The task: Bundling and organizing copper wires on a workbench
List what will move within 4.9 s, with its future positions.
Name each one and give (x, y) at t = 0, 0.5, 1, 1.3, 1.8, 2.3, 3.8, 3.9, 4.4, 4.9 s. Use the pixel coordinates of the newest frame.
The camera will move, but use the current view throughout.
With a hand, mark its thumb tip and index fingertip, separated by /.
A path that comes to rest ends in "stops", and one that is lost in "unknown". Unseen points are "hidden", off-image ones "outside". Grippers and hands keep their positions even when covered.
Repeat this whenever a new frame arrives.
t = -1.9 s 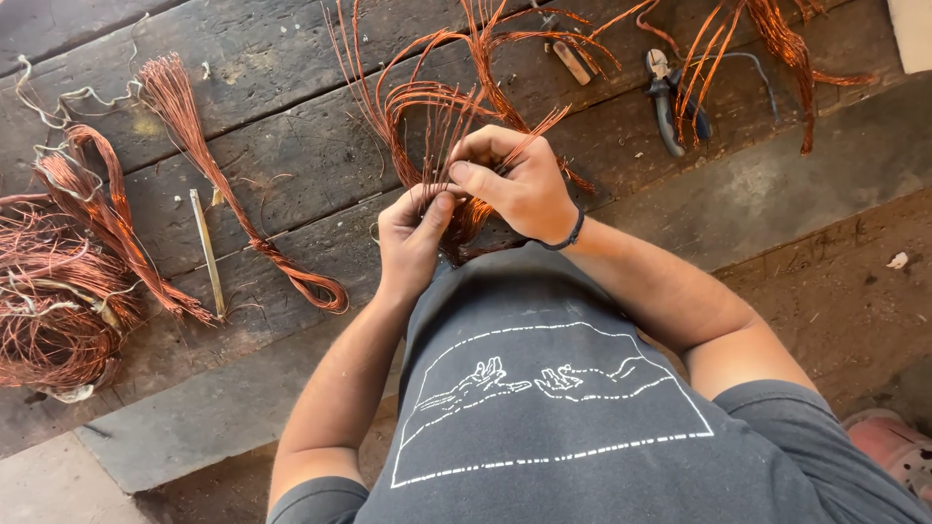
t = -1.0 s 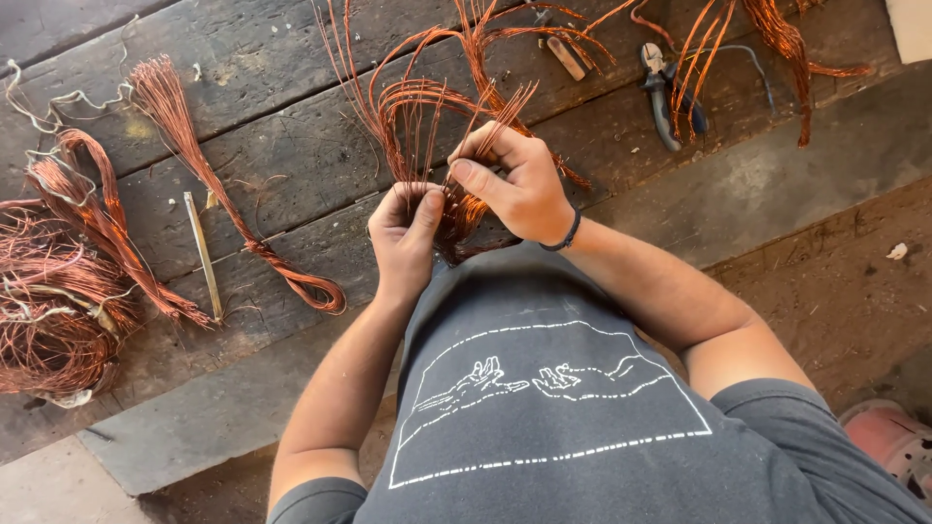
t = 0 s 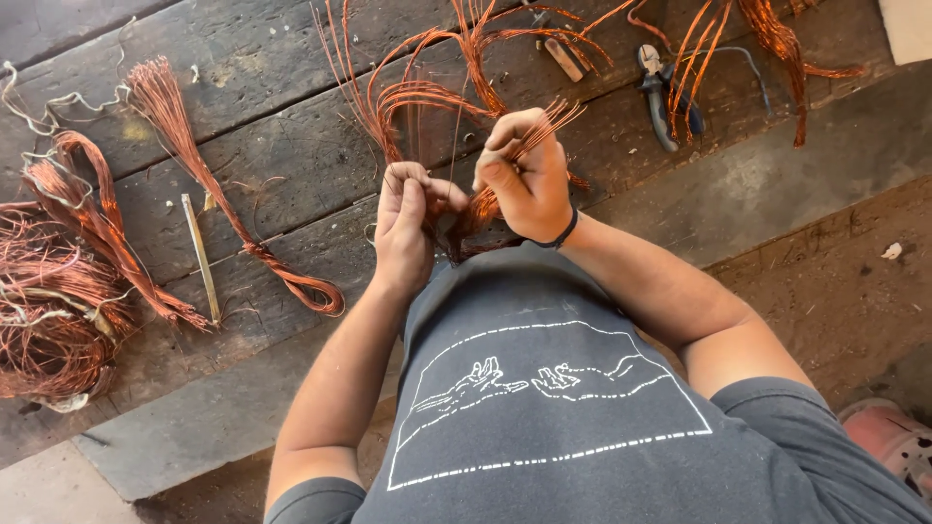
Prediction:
branching copper wire bundle with frayed strands: (460, 215) (470, 203) (485, 222) (524, 254) (538, 228) (528, 217) (505, 210) (504, 208) (499, 206) (445, 172)
left hand: (410, 183)/(425, 179) (481, 209)/(482, 201) (495, 229)/(496, 231) (522, 258)/(523, 255) (519, 243)/(512, 248) (509, 232)/(503, 235) (488, 218)/(492, 219) (485, 219)/(487, 220) (482, 217)/(474, 167) (470, 222)/(490, 224)
right hand: (486, 160)/(491, 149) (492, 158)/(493, 148) (537, 187)/(546, 186) (582, 263)/(596, 286) (595, 233)/(606, 228) (605, 220)/(618, 199) (600, 179)/(589, 195) (585, 200)/(595, 167) (601, 167)/(589, 175) (464, 85)/(461, 100)

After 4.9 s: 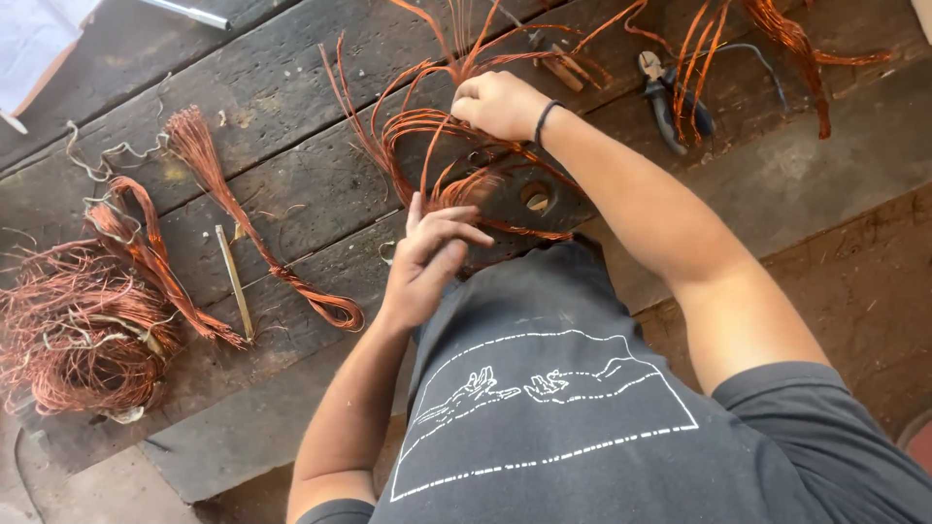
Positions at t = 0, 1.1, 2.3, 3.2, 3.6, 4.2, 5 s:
left hand: (463, 242)/(483, 243) (451, 223)/(451, 215) (446, 217)/(451, 207) (440, 217)/(462, 214) (451, 217)/(470, 216) (450, 221)/(474, 207) (461, 230)/(468, 213)
right hand: (458, 109)/(458, 122) (449, 201)/(450, 194) (451, 203)/(440, 180) (478, 186)/(466, 166) (447, 206)/(438, 189) (454, 203)/(440, 179) (481, 190)/(474, 183)

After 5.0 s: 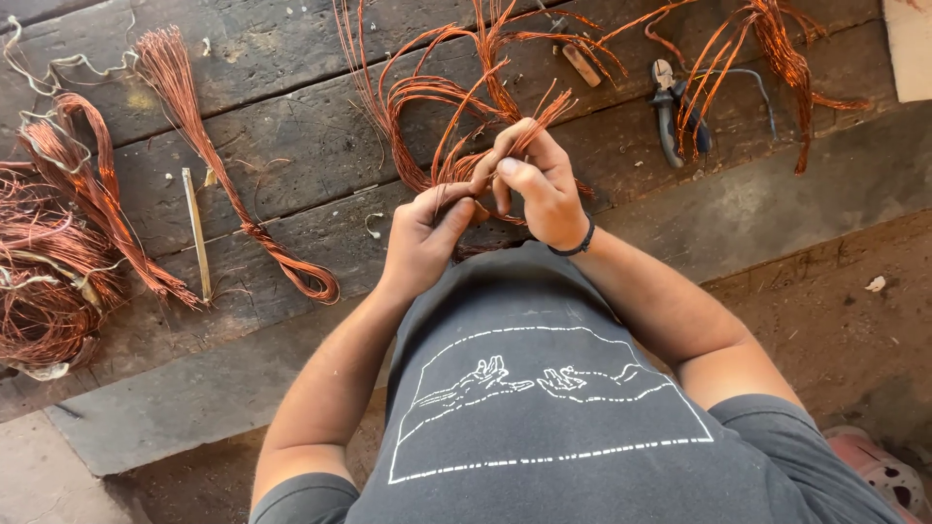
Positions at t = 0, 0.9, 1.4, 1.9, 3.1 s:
branching copper wire bundle with frayed strands: (466, 178) (489, 215) (504, 222) (493, 220) (483, 231)
left hand: (471, 206)/(480, 189) (516, 251)/(521, 241) (510, 263)/(523, 250) (497, 248)/(528, 251) (473, 269)/(507, 262)
right hand: (503, 165)/(494, 158) (580, 238)/(574, 238) (596, 244)/(597, 237) (597, 277)/(606, 239) (597, 265)/(607, 239)

